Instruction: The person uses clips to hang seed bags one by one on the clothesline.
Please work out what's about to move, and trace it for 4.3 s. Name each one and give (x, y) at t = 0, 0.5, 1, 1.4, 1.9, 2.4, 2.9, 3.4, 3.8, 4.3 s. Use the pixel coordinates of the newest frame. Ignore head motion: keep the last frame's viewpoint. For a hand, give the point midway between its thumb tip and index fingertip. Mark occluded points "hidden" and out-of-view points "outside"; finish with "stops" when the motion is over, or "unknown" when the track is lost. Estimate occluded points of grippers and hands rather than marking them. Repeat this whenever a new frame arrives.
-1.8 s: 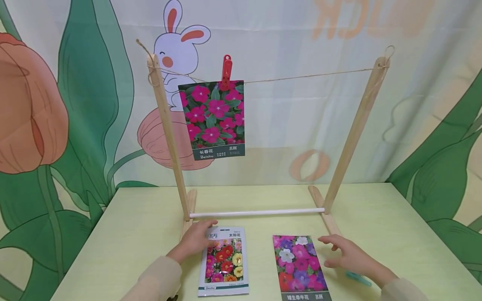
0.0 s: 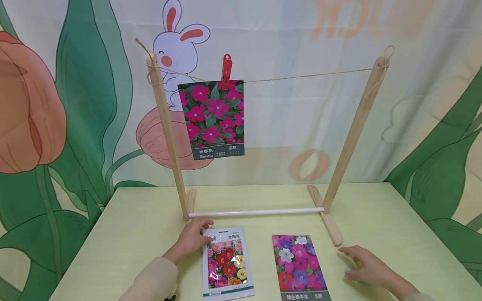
white seed packet with red and yellow flowers: (227, 263) (227, 262) (227, 263) (227, 263) (227, 263) (228, 263) (227, 261) (227, 260) (229, 256) (230, 251)
light blue clothespin: (353, 275) (353, 275) (353, 275) (357, 276) (357, 274) (355, 269) (352, 266) (350, 260) (347, 254) (345, 250)
left hand: (212, 222) (211, 222) (210, 223) (210, 223) (211, 222) (209, 219) (209, 219) (209, 216) (210, 212) (210, 207)
right hand: (323, 250) (331, 255) (336, 260) (340, 263) (342, 262) (339, 257) (337, 255) (335, 249) (332, 243) (331, 239)

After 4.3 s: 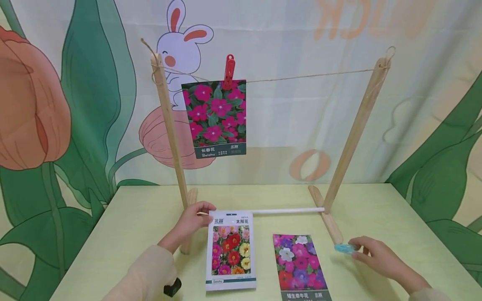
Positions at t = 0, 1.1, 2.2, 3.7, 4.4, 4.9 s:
white seed packet with red and yellow flowers: (231, 249) (233, 235) (233, 228) (243, 211) (246, 200) (249, 192)
light blue clothespin: (346, 249) (342, 236) (340, 221) (331, 188) (329, 175) (325, 167)
left hand: (212, 206) (210, 194) (210, 186) (218, 170) (219, 161) (222, 154)
right hand: (331, 238) (329, 222) (327, 209) (319, 180) (317, 171) (314, 161)

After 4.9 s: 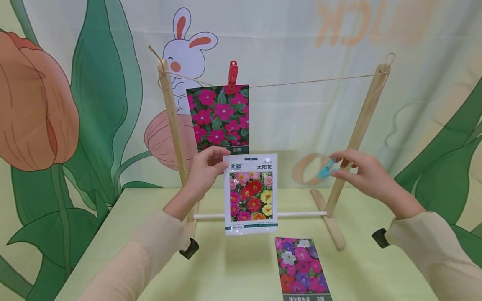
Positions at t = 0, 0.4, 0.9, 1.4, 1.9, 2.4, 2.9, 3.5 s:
white seed packet with red and yellow flowers: (251, 195) (256, 187) (263, 178) (264, 168) (264, 160) (265, 155) (268, 152) (273, 145)
light blue clothespin: (326, 170) (327, 164) (326, 157) (328, 147) (328, 137) (325, 127) (324, 115) (321, 102)
left hand: (225, 157) (229, 150) (235, 142) (236, 132) (235, 125) (236, 121) (239, 118) (242, 113)
right hand: (316, 165) (317, 159) (316, 156) (318, 146) (317, 136) (315, 128) (314, 116) (312, 102)

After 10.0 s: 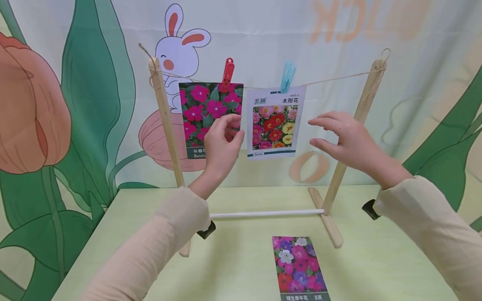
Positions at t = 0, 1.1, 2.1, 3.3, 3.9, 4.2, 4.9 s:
left hand: (237, 126) (238, 146) (242, 165) (250, 188) (254, 203) (256, 210) (259, 221)
right hand: (297, 135) (300, 162) (302, 184) (304, 209) (304, 222) (304, 229) (304, 242)

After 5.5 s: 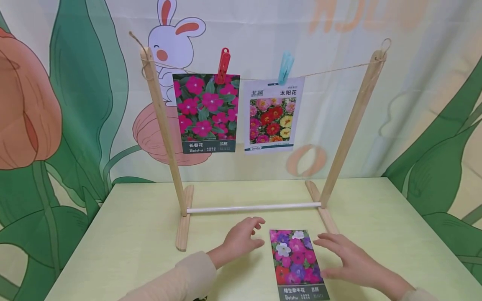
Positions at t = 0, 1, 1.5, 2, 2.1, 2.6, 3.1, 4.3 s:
left hand: (257, 222) (260, 231) (264, 235) (265, 234) (265, 232) (262, 222) (262, 222) (263, 226)
right hand: (303, 245) (308, 264) (307, 275) (309, 283) (310, 283) (319, 283) (325, 290) (321, 295)

